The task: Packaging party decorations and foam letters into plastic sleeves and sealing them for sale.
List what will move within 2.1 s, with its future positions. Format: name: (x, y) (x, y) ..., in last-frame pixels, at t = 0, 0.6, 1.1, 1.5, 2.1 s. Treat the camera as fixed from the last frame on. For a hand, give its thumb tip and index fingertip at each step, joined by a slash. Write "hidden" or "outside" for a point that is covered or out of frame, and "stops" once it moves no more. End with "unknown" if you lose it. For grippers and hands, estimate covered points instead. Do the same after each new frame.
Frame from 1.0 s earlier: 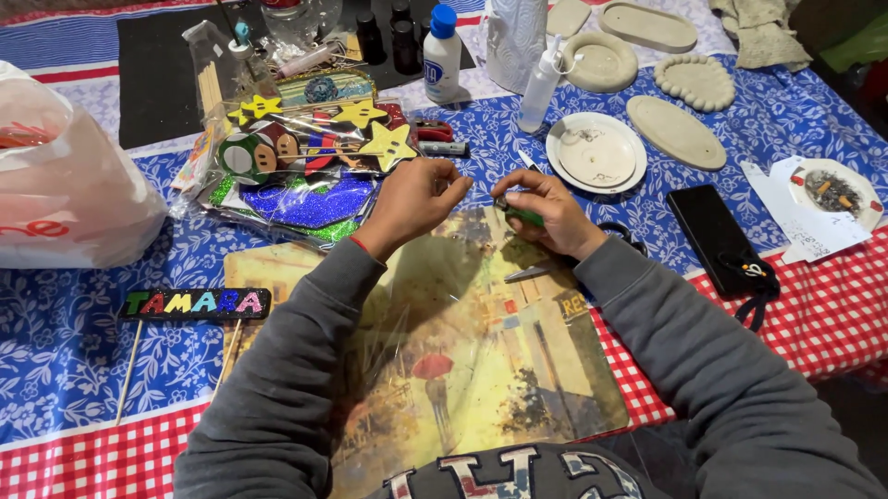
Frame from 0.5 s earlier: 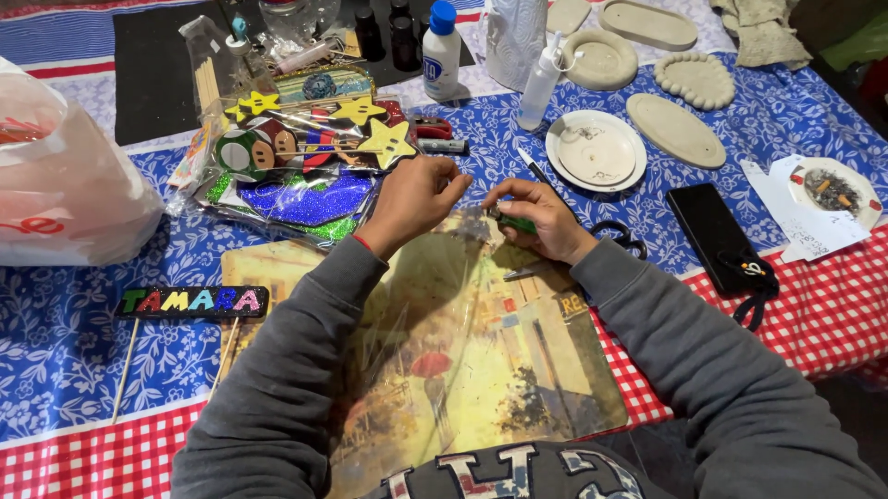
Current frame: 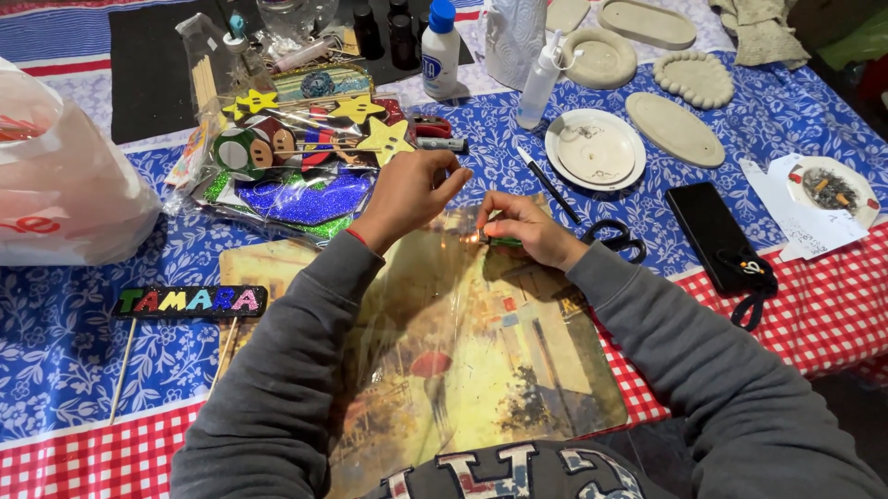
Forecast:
green lighter: (499, 240) (503, 191) (502, 237) (506, 184) (504, 204)
right hand: (488, 228)/(483, 229) (498, 173)/(492, 170) (493, 223)/(485, 222) (500, 163)/(492, 162) (494, 183)/(488, 182)

